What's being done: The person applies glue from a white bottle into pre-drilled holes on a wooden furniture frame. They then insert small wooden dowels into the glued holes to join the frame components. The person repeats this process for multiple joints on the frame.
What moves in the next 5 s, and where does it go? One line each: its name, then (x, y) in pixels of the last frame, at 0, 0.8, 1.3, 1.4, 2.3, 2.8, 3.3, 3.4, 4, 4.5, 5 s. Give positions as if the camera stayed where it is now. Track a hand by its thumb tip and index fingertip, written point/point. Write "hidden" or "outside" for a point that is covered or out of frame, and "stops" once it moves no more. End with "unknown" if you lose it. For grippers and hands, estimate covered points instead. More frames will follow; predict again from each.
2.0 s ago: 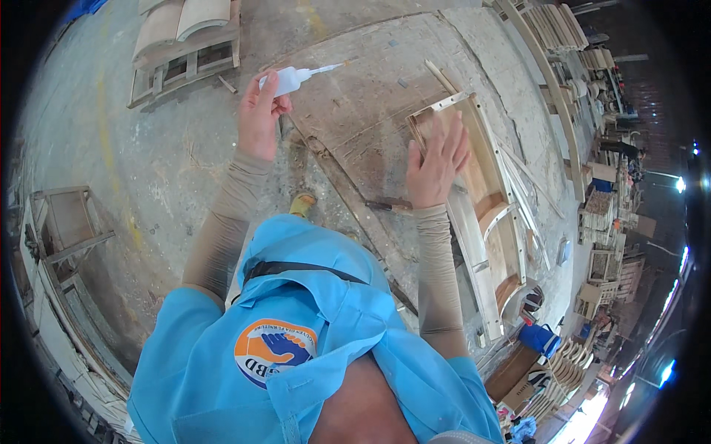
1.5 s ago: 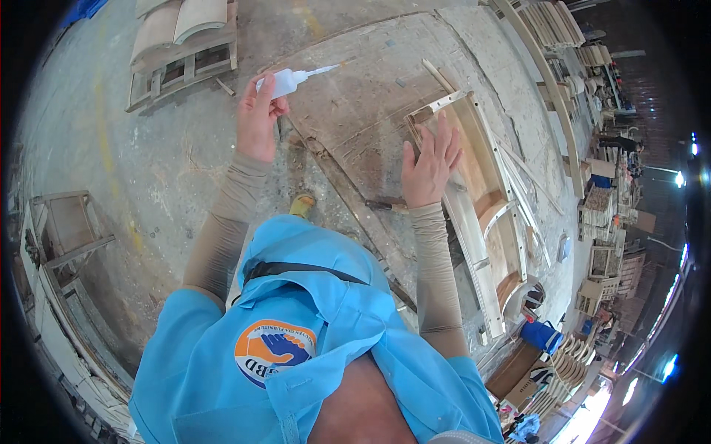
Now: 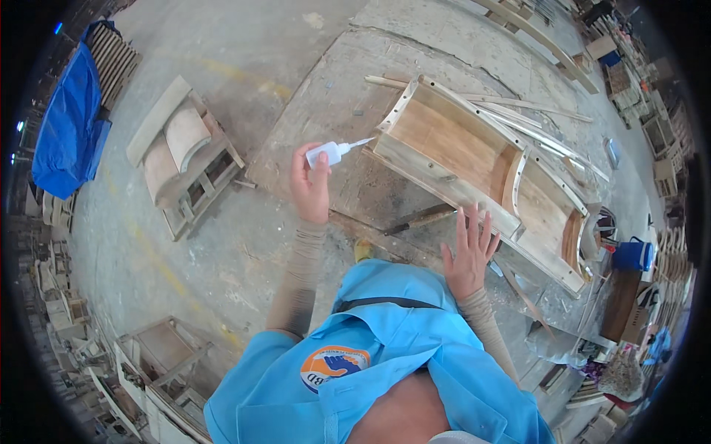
white glue bottle: (327, 155) (334, 155) (333, 152) (336, 149) (337, 155) (334, 161) (331, 166) (330, 167) (322, 168) (341, 163) (360, 174)
left hand: (323, 154)/(321, 146) (333, 154)/(325, 147) (335, 150)/(325, 143) (337, 149)/(327, 141) (340, 154)/(331, 146) (339, 162)/(328, 152) (331, 164)/(323, 155) (331, 165)/(323, 156) (320, 165)/(318, 160) (324, 158)/(336, 156) (344, 168)/(357, 167)
right hand: (447, 244)/(463, 208) (443, 251)/(448, 213) (441, 251)/(447, 216) (441, 252)/(446, 216) (441, 251)/(447, 220) stops

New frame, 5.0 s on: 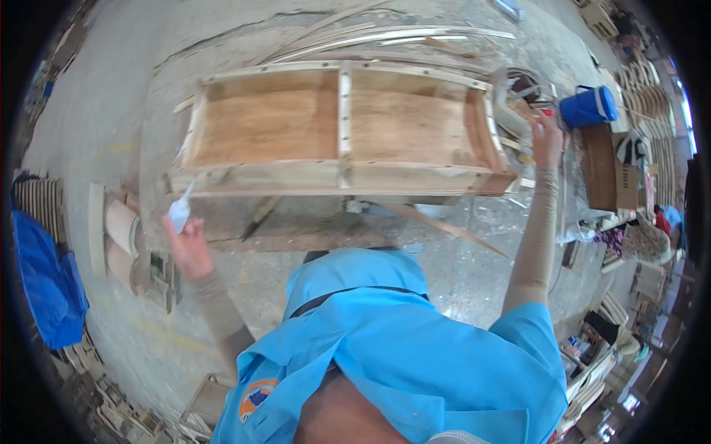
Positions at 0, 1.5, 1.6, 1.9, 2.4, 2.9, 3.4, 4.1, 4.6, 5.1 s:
white glue bottle: (180, 213) (204, 198) (202, 202) (201, 206) (203, 205) (203, 203) (203, 200) (248, 200) (269, 194) (266, 193)
left hand: (163, 220)/(176, 208) (181, 207)/(198, 191) (181, 210)/(197, 194) (181, 213)/(197, 198) (183, 210)/(199, 198) (183, 207)/(198, 197) (184, 204)/(197, 196) (238, 197)/(246, 188) (263, 192)/(267, 182) (259, 190)/(263, 181)
right hand: (537, 123)/(540, 110) (399, 184)/(399, 179) (375, 186)/(377, 182) (358, 184)/(362, 181) (356, 183)/(359, 180) (365, 202)/(349, 180) (366, 203)/(354, 177) (360, 210)/(350, 181) (363, 207)/(362, 181) (348, 203)/(341, 182)

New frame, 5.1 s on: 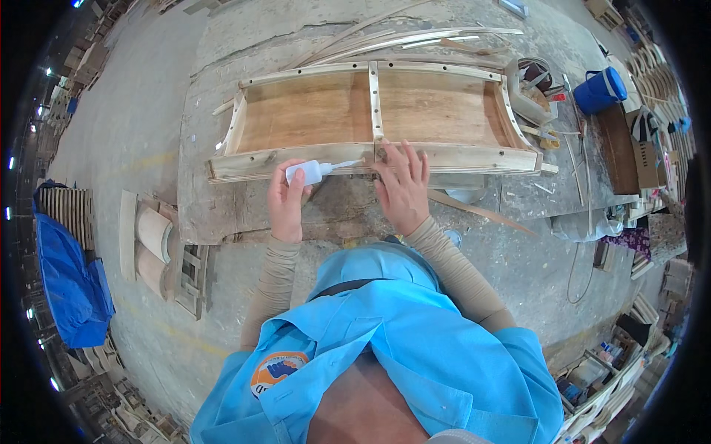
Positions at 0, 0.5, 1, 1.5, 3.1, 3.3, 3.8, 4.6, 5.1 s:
white glue bottle: (306, 173) (311, 167) (325, 169) (334, 168) (317, 161) (304, 160) (290, 176) (298, 179) (275, 203)
left hand: (299, 170)/(303, 163) (307, 165)/(308, 157) (322, 167)/(322, 159) (335, 167)/(331, 159) (311, 157)/(316, 151) (288, 157)/(300, 151) (271, 180)/(283, 170) (279, 181)/(291, 171) (260, 204)/(272, 194)
right hand: (382, 186)/(375, 165) (388, 185)/(383, 164) (407, 198)/(407, 171) (409, 205)/(408, 178) (437, 180)/(438, 164) (531, 120)/(533, 117) (536, 100)/(538, 101) (517, 93)/(516, 92) (400, 151)/(403, 149)

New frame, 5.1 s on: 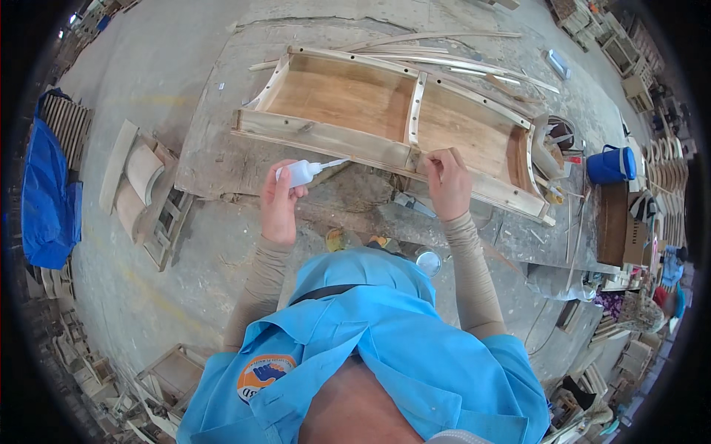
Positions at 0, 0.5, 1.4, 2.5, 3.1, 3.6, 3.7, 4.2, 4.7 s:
white glue bottle: (298, 173) (290, 171) (301, 164) (319, 154) (332, 154) (363, 151) stops
left hand: (283, 169)/(297, 163) (278, 166)/(291, 160) (289, 158)/(303, 153) (306, 147)/(319, 143) (320, 146)/(334, 143) (364, 151)/(362, 141) (365, 151)/(363, 140) stops
right hand: (430, 162)/(433, 161) (421, 173)/(421, 157) (414, 185)/(416, 156) (421, 192)/(426, 162) (425, 198)/(431, 171) (445, 208)/(459, 185) stops

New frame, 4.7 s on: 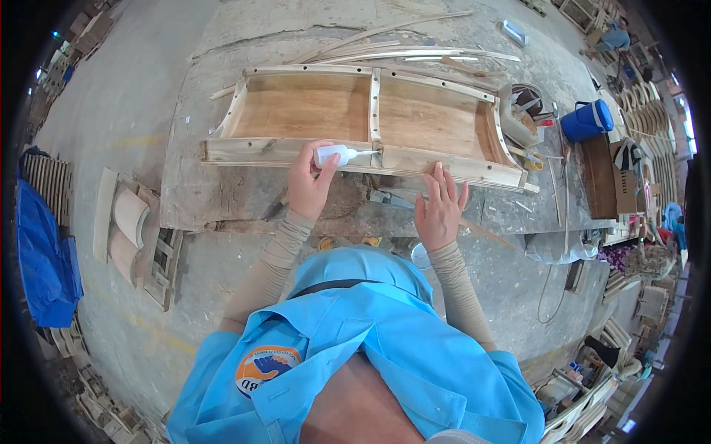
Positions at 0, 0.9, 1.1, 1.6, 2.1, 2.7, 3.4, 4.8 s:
white glue bottle: (332, 157) (316, 173) (333, 173) (373, 176) (358, 181) (379, 170) (432, 160) (447, 162)
left hand: (335, 155)/(330, 145) (297, 166)/(315, 163) (315, 167)/(332, 164) (355, 171)/(369, 166) (341, 179)/(353, 170) (363, 165)/(375, 160) (421, 150)/(429, 151) (441, 150)/(447, 153)
right hand: (422, 197)/(427, 175) (419, 195)/(423, 177) (432, 194)/(434, 175) (543, 140)/(544, 140) (519, 118)/(518, 120) (538, 166)/(538, 164) (516, 192)/(519, 191) (501, 206)/(519, 183)

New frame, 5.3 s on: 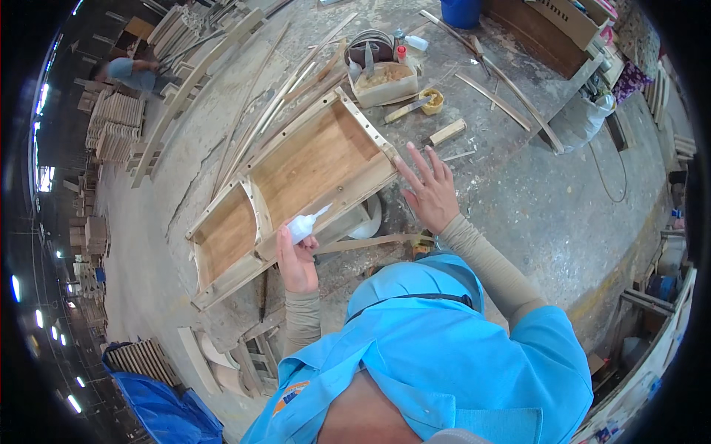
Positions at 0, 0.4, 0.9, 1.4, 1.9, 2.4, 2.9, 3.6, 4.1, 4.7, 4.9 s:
white glue bottle: (300, 228) (303, 225) (305, 219) (313, 206) (336, 184) (353, 178) (356, 179) (348, 187) (304, 228) (288, 256) (286, 253)
left hand: (281, 230)/(297, 219) (284, 227)/(300, 217) (286, 220)/(300, 210) (296, 205)/(309, 198) (326, 180)/(333, 176) (352, 175)/(349, 170) (355, 177)/(351, 171) (347, 184)/(344, 179) (289, 229)/(302, 219) (275, 262)/(285, 251) (272, 257)/(283, 245)

